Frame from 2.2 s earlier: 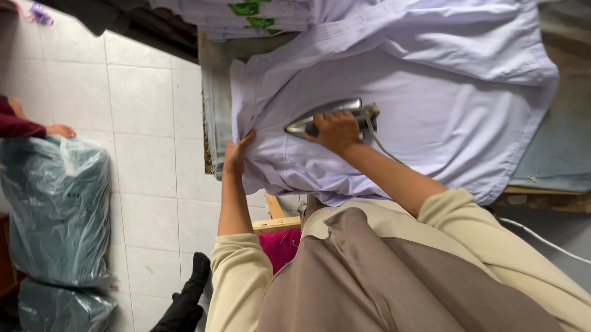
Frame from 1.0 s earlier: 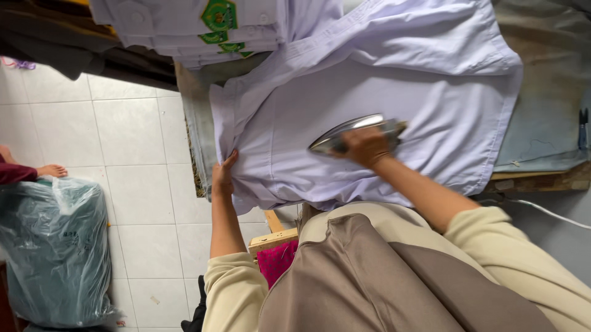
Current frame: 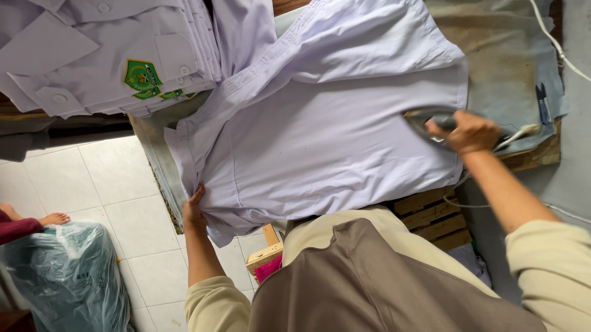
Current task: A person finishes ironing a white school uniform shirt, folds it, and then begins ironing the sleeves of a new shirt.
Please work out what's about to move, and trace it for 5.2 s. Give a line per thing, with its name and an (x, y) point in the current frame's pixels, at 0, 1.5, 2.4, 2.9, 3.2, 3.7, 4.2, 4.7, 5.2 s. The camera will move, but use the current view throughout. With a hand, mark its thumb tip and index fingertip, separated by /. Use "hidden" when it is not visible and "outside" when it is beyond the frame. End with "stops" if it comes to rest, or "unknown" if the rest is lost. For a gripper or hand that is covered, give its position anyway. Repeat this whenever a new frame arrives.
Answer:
silver and gray electric iron: (452, 128) (387, 157) (434, 157) (519, 79) (524, 79) stops
white school uniform shirt: (328, 124) (333, 125) (327, 128) (333, 120) (334, 120) (351, 114) (348, 67) (343, 81) (354, 92)
left hand: (204, 191)/(202, 189) (204, 187)/(202, 185) (205, 190)/(203, 190) (216, 192)/(214, 189) (231, 200)/(228, 192) (202, 182)/(199, 172) (208, 84)/(195, 79) (258, 141)/(210, 133) (239, 158)/(241, 157)
right hand: (430, 129)/(460, 133) (367, 170)/(383, 167) (412, 168)/(436, 168) (526, 46)/(537, 64) (451, 116)/(491, 106) (529, 58)/(514, 59) outside (450, 120)/(455, 118) (472, 139)/(475, 145)

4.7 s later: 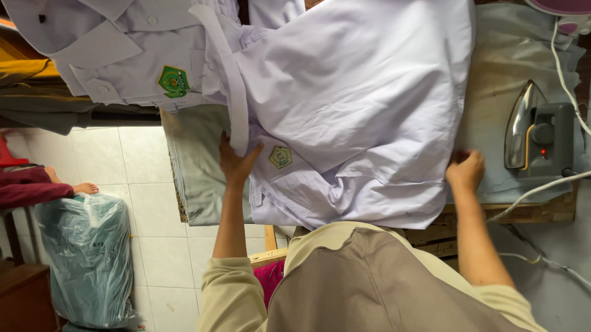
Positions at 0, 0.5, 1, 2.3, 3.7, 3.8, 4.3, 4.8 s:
silver and gray electric iron: (539, 132) (539, 132) (539, 132) (533, 132) (447, 146) (454, 131) (437, 116) (407, 119)
white school uniform shirt: (356, 106) (363, 118) (363, 129) (360, 111) stops
left hand: (262, 151)/(223, 136) (245, 163)/(247, 162) (241, 203)/(239, 192) (321, 195)/(303, 149) (253, 111)/(239, 107) (247, 108)/(241, 105) (211, 140)/(211, 142) (231, 280)/(196, 301)
right hand: (457, 160)/(463, 158) (476, 182)/(479, 189) (486, 197)/(489, 203) (536, 115)/(566, 126) (429, 161)/(461, 152) (434, 130)/(474, 131) (419, 116)/(454, 120) (384, 128)/(417, 123)

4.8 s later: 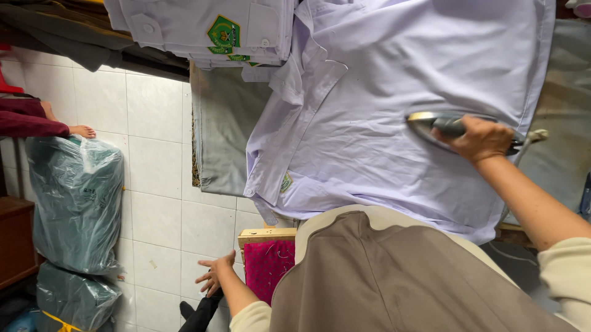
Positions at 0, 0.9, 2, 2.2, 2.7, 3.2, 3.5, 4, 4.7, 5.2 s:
silver and gray electric iron: (459, 131) (487, 135) (494, 132) (493, 133) (492, 130) (492, 130) (494, 130) (497, 122) (459, 133) (467, 118)
left hand: (237, 254)/(199, 269) (361, 106)/(357, 93) (358, 100)/(362, 83) (359, 101)/(363, 88) (360, 95)/(358, 86) (357, 106)/(360, 108) (358, 97)/(362, 84) (368, 139)/(360, 114) (354, 134)/(350, 126) (348, 129)/(350, 128)
right hand: (433, 135)/(468, 137) (472, 131)/(506, 140) (481, 125)/(515, 138) (480, 124)/(515, 138) (481, 123)/(515, 139) (482, 123)/(514, 138) (482, 123)/(516, 137) (485, 117)/(519, 126) (439, 131)/(478, 141) (450, 110)/(485, 120)

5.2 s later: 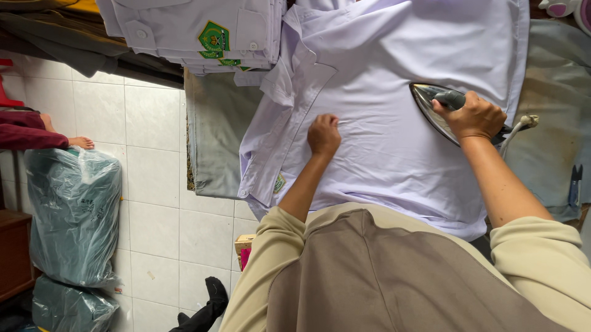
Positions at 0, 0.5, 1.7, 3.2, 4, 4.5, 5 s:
silver and gray electric iron: (451, 111) (406, 134) (312, 111) (278, 115) (289, 134) (273, 164) (277, 170)
white school uniform shirt: (383, 106) (383, 106) (369, 106) (352, 106) (360, 111) stops
left hand: (336, 125)/(338, 124) (251, 235)/(231, 225) (229, 132)/(230, 131) (245, 185)/(239, 187) (247, 193)/(244, 201) (245, 199)/(244, 202) (244, 198)/(243, 201)
right hand: (434, 103)/(468, 112) (391, 151)/(414, 138) (299, 129)/(316, 111) (269, 131)/(280, 112) (281, 154)/(291, 134) (256, 187)/(268, 173) (262, 194)/(272, 180)

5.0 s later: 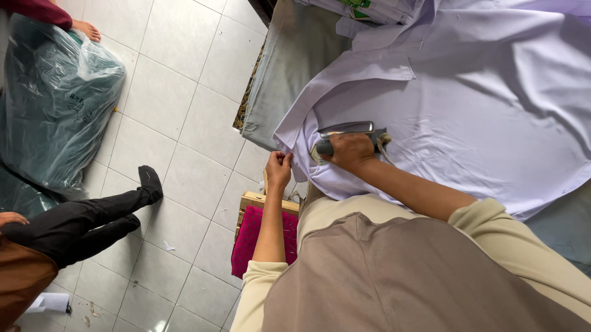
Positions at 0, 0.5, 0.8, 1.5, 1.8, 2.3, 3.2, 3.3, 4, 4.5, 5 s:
silver and gray electric iron: (347, 141) (345, 144) (386, 106) (524, 168) (505, 178) (485, 192) (411, 179) (433, 187) (392, 176) (382, 165) (417, 157)
white school uniform shirt: (448, 111) (446, 109) (449, 106) (453, 125) (453, 125) (460, 136) (457, 143) (456, 143) (451, 140) (449, 140) (450, 133)
left hand: (291, 157)/(287, 159) (290, 159)/(287, 160) (299, 154)/(288, 154) (297, 125)/(248, 124) (328, 126)/(288, 104) (310, 108)/(303, 105) (320, 113)/(316, 112) (320, 114)/(315, 114) (321, 114)/(315, 111) stops
right hand: (322, 160)/(338, 149) (318, 163)/(335, 154) (362, 120)/(389, 111) (512, 160)/(541, 174) (492, 170)/(512, 180) (465, 196)/(486, 201) (384, 193)/(403, 185) (407, 200)/(431, 198) (361, 188)/(380, 181) (352, 178)/(370, 170) (390, 164)/(417, 164)

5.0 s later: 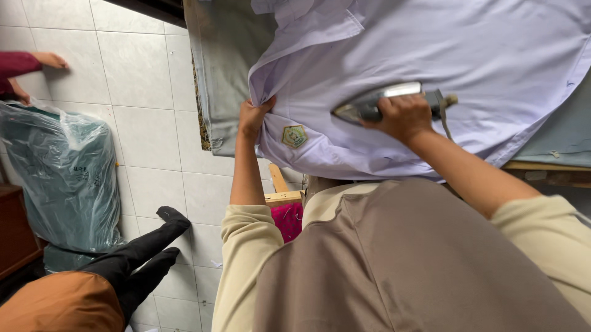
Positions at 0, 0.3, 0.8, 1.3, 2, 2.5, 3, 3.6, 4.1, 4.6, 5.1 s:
silver and gray electric iron: (386, 107) (388, 102) (396, 71) (402, 120) (376, 100) (371, 51) (529, 98) (505, 123) (542, 128) outside outside
white school uniform shirt: (416, 65) (421, 61) (421, 43) (424, 50) (418, 46) (423, 56) (420, 68) (415, 75) (438, 66) (452, 60) (413, 66)
left hand: (278, 105)/(271, 102) (277, 105)/(271, 103) (278, 106)/(272, 101) (278, 106)/(272, 103) (277, 103)/(272, 102) (276, 105)/(272, 105) (273, 104)/(265, 101) (271, 101)/(261, 99) (290, 109)/(277, 107) (276, 99)/(269, 103) (266, 64)/(253, 67)
right hand: (361, 126)/(389, 115) (367, 121)/(391, 109) (372, 88)/(402, 74) (380, 139)/(404, 128) (356, 126)/(379, 109) (349, 54)/(377, 50) (501, 105)/(549, 102) (477, 138)/(509, 134) (519, 137)/(547, 136) unknown

